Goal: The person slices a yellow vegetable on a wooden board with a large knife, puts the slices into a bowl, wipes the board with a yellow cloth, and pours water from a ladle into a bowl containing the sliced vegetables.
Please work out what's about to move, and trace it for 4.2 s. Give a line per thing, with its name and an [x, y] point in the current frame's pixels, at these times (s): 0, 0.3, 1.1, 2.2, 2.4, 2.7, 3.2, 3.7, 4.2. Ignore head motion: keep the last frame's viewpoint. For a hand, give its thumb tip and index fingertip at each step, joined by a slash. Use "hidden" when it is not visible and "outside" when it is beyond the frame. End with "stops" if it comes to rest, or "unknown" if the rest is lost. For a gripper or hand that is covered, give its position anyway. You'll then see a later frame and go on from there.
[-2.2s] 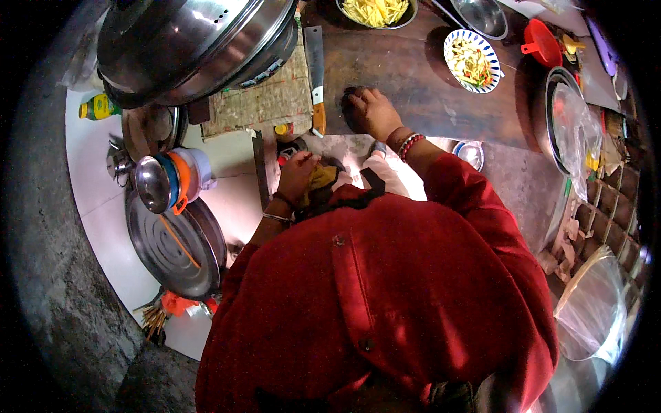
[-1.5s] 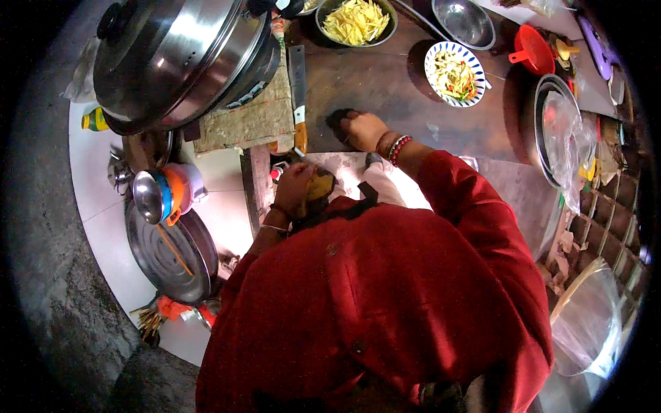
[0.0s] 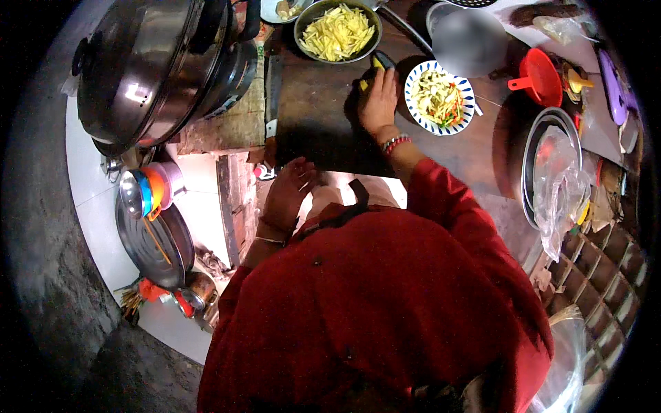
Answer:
yellow and grey cloth: [374, 72] [306, 97] [303, 131] [410, 147] [484, 147] [491, 146] [496, 149] [488, 169] [488, 169]
metal bowl of yellow vegetable strips: [338, 31] [338, 31] [338, 31] [338, 31] [338, 31] [335, 31] [352, 115] [367, 129] [367, 129]
left hand: [288, 167]/[304, 158] [275, 183]/[290, 172] [289, 170]/[306, 161] [334, 123]/[339, 121] [322, 63]/[325, 63] [323, 54]/[329, 54] [320, 151]/[312, 146] [327, 148]/[335, 153] [286, 199]/[283, 198]
right hand: [362, 93]/[378, 70] [313, 121]/[306, 101] [313, 159]/[305, 150] [420, 169]/[414, 149] [477, 165]/[487, 147] [470, 168]/[489, 148] [473, 163]/[484, 154] [396, 264]/[403, 262] [408, 266]/[410, 272]

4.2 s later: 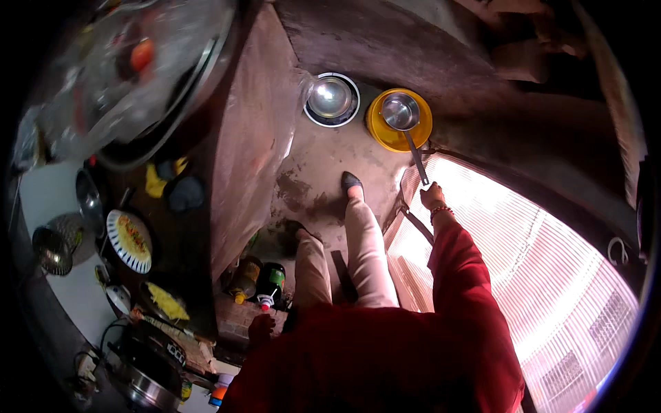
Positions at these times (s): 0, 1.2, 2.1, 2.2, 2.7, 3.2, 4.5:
long-handled steel water ladle: [400, 112] [403, 116] [405, 119] [404, 125] [271, 220] [143, 291] [126, 281]
left hand: [268, 317]/[269, 316] [287, 284]/[289, 281] [284, 277]/[287, 275] [281, 274]/[286, 272] [243, 282]/[244, 273] [204, 307]/[199, 299] [202, 305]/[198, 298]
right hand: [420, 190]/[432, 185] [399, 165]/[400, 168] [397, 194]/[401, 200] [404, 206]/[407, 212] [381, 306]/[386, 299] [265, 359]/[275, 353] [231, 345]/[236, 339]

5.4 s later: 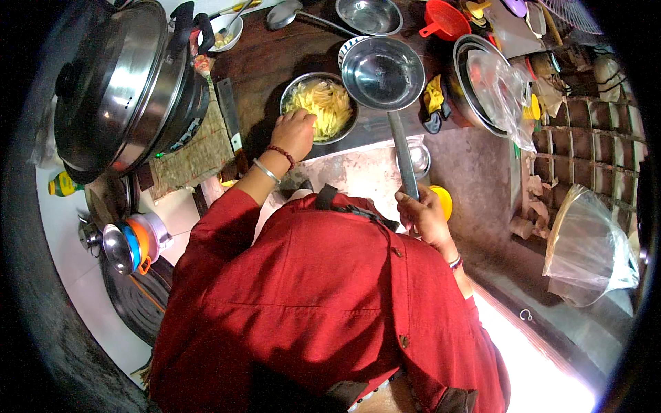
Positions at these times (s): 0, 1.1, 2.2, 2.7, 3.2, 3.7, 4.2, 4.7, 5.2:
long-handled steel water ladle: [382, 73] [413, 95] [415, 97] [413, 94] [398, 87] [374, 79] [369, 77] [367, 78] [373, 77]
left hand: [311, 129]/[315, 121] [331, 111]/[327, 89] [328, 110]/[336, 99] [309, 127]/[326, 102] [316, 100]/[323, 92] [320, 134]/[322, 112] [273, 128]/[269, 110] [278, 138]/[274, 129] [264, 138]/[262, 134]
right hand: [398, 195]/[399, 200] [405, 210]/[407, 213] [405, 210]/[405, 213] [405, 213]/[406, 211] [400, 213]/[400, 208] [394, 203]/[398, 201] [393, 198]/[397, 198] stops

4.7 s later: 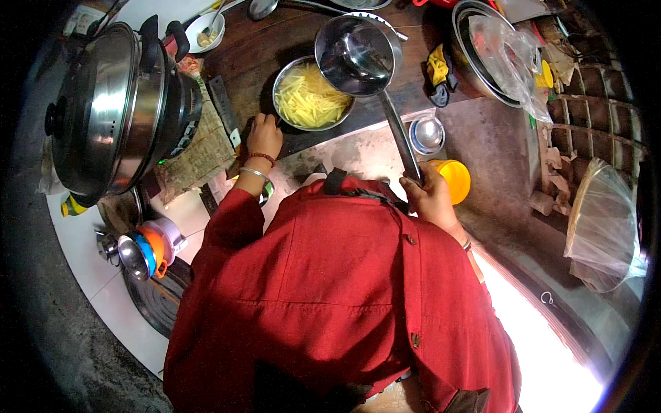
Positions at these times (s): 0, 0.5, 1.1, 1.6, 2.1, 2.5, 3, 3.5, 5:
metal bowl of yellow vegetable strips: [313, 94] [313, 94] [313, 94] [313, 94] [313, 94] [313, 94] [313, 94] [313, 94] [267, 47]
long-handled steel water ladle: [354, 56] [360, 53] [447, 109] [471, 183] [469, 185] [462, 186] [462, 183] [450, 188] hidden
left hand: [278, 127]/[272, 119] [264, 130]/[262, 126] [303, 91]/[303, 84] [345, 101]/[353, 77] [316, 104]/[300, 82] [282, 123]/[274, 105] [266, 139]/[257, 129] [264, 128]/[262, 125] [258, 197]/[256, 192]
right hand: [402, 180]/[407, 177] [402, 180]/[404, 182] [433, 218]/[434, 219] [442, 218]/[443, 222] [449, 200]/[447, 202] [453, 193]/[450, 194] [447, 181]/[443, 183] [394, 146]/[387, 144] [298, 59]/[293, 59]

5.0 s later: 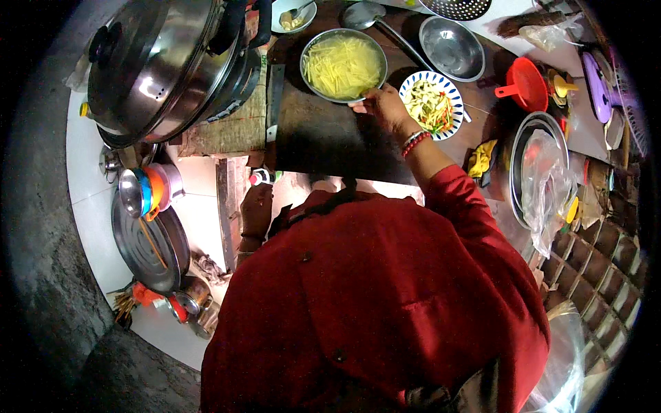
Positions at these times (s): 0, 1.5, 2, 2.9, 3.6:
yellow and grey cloth: [481, 161] [484, 157] [375, 135] [288, 134] [444, 163]
metal bowl of yellow vegetable strips: [344, 66] [336, 51] stops
left hand: [268, 192]/[268, 187] [288, 174]/[290, 170] [275, 182]/[277, 176] [268, 199]/[269, 194] [281, 178]/[283, 173]
right hand: [365, 90]/[360, 85] [462, 164]/[473, 151] [354, 159]/[355, 143] [296, 159]/[284, 146] [434, 181]/[439, 164]

